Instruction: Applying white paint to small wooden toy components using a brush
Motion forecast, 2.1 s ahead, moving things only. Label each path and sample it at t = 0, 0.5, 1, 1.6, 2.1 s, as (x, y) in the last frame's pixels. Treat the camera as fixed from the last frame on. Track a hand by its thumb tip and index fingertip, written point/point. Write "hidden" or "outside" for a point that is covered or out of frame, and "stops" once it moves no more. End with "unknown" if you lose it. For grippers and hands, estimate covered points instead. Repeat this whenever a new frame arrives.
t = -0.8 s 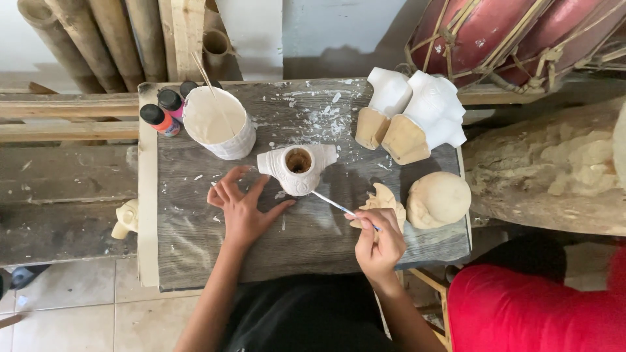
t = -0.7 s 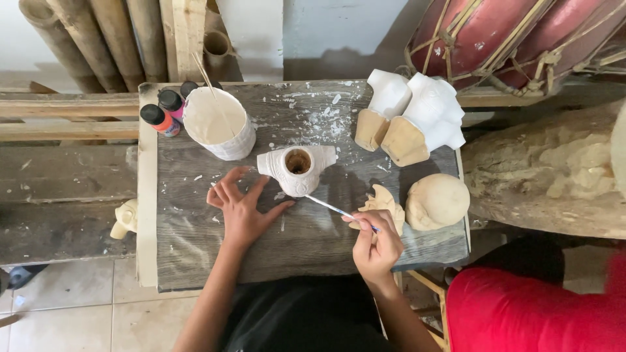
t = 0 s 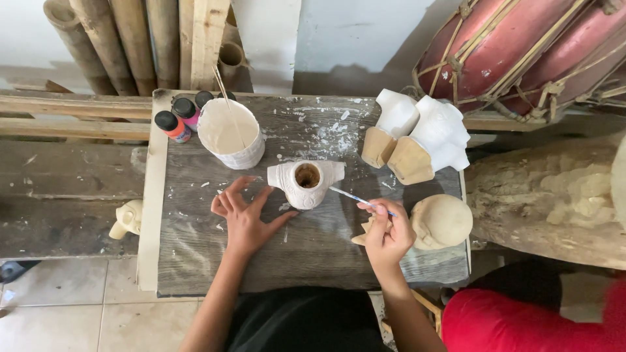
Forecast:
thin blue and white paintbrush: (361, 200) (352, 222) (364, 200) (358, 214) (363, 209)
right hand: (384, 204)/(372, 204) (373, 227)/(363, 228) (390, 203)/(378, 204) (383, 218)/(370, 220) (390, 212)/(375, 215)

